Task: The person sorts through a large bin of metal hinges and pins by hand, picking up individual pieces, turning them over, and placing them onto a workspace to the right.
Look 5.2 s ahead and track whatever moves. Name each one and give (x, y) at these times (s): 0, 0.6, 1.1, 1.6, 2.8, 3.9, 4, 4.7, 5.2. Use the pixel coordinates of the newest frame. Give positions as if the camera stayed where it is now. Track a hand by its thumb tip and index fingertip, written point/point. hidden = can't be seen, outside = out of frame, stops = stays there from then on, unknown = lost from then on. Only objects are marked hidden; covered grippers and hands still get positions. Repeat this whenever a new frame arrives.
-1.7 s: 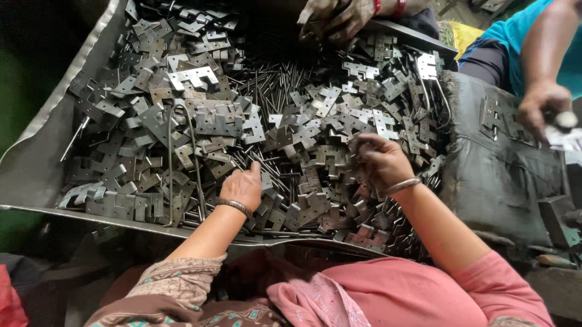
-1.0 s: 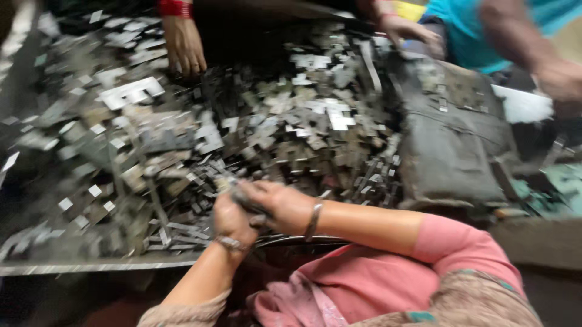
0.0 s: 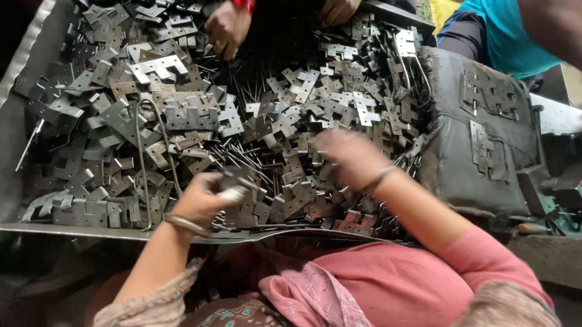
steel hinge leaf: (239, 185) (246, 170) (248, 175) (230, 186) (458, 136) hidden hidden hidden hidden
dark steel hinge leaf: hidden hidden (295, 187) (301, 161) (463, 135) hidden hidden hidden hidden
dark steel hinge leaf: hidden hidden hidden hidden hidden (290, 176) (302, 174) (302, 180) (312, 178)
left hand: (242, 196)/(246, 184) (234, 176)/(242, 171) (235, 174)/(241, 170) (236, 170)/(243, 157) (247, 204)/(257, 193) (244, 193)/(244, 191) (246, 196)/(247, 193) (251, 201)/(258, 197) (255, 196)/(258, 196)
right hand: (338, 164)/(317, 144) (310, 203)/(292, 182) (311, 190)/(303, 181) (318, 167)/(311, 155) (441, 139)/(451, 135) (313, 179)/(300, 171) (317, 176)/(306, 163) (317, 188)/(307, 174) (328, 183)/(318, 166)

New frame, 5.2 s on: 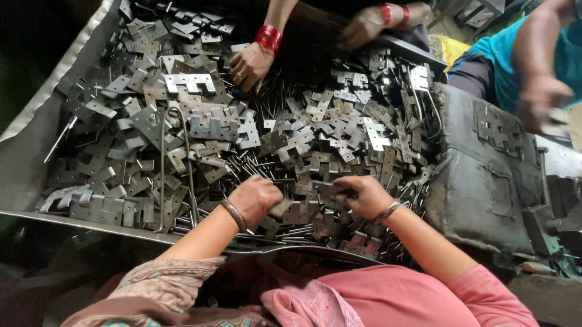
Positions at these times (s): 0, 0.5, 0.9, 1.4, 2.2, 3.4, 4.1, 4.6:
steel hinge leaf: (276, 206) (231, 177) (293, 184) (502, 165) (505, 196) hidden hidden hidden
dark steel hinge leaf: (331, 193) (329, 173) (308, 174) (505, 165) (510, 198) hidden hidden hidden
steel hinge leaf: hidden hidden hidden hidden (225, 162) (296, 179) (412, 182) (487, 184)
dark steel hinge leaf: hidden hidden hidden hidden hidden (306, 179) (420, 183) (496, 186)
left hand: (272, 205)/(274, 206) (236, 162)/(241, 153) (304, 194)/(303, 178) (218, 176)/(219, 166) (235, 171)/(240, 157) (307, 213)/(313, 195) (276, 216)/(278, 205) (275, 161)/(283, 143)
right hand: (342, 200)/(334, 183) (334, 183)/(333, 165) (316, 194)/(309, 168) (496, 180)/(514, 162) (313, 215)/(302, 207) (317, 194)/(303, 161) (474, 173)/(482, 159) (312, 208)/(316, 180)

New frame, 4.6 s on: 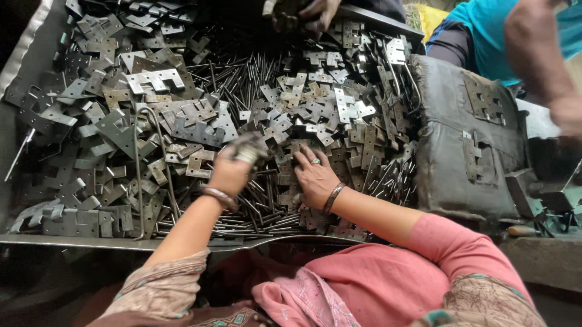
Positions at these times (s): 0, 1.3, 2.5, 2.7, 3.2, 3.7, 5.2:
steel hinge: (247, 148) (332, 151) (472, 159) (472, 159) hidden hidden hidden
steel hinge leaf: hidden hidden (204, 161) (249, 151) (243, 165) (284, 167) (463, 158)
dark steel hinge leaf: hidden hidden hidden (290, 163) (332, 141) (295, 161) (472, 160)
left hand: (253, 154)/(260, 134) (231, 182)/(233, 176) (211, 173)/(219, 136) (257, 160)/(261, 140) (254, 155)/(258, 144) (284, 162)/(283, 158) (242, 191)/(243, 190)
right hand: (298, 198)/(300, 169) (345, 161)/(335, 141) (304, 189)/(288, 171) (308, 189)/(303, 182) (344, 156)/(346, 134) (309, 172)/(300, 150) (297, 143)/(279, 133)

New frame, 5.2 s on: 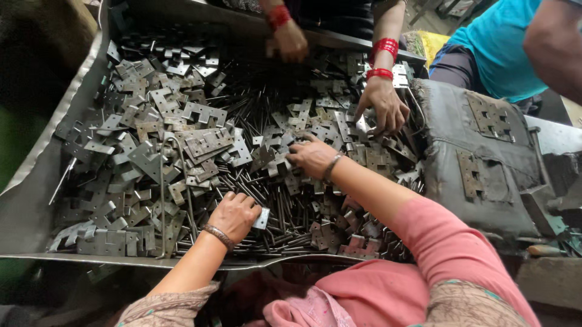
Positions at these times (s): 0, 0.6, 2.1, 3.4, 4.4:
steel hinge leaf: (257, 216) (220, 205) (486, 153) (476, 172) (476, 172)
dark steel hinge leaf: (289, 147) (332, 186) (493, 153) (486, 173) (486, 173)
steel hinge leaf: hidden hidden hidden (253, 219) (291, 198)
dark steel hinge leaf: hidden hidden hidden (335, 186) (314, 174)
left hand: (250, 213)/(251, 211) (221, 191)/(219, 185) (220, 197)/(220, 182) (245, 217)/(245, 218) (289, 222)/(292, 197)
right hand: (303, 164)/(285, 155) (355, 185)/(352, 177) (488, 156)/(509, 139) (341, 185)/(338, 173) (328, 192)/(316, 165)

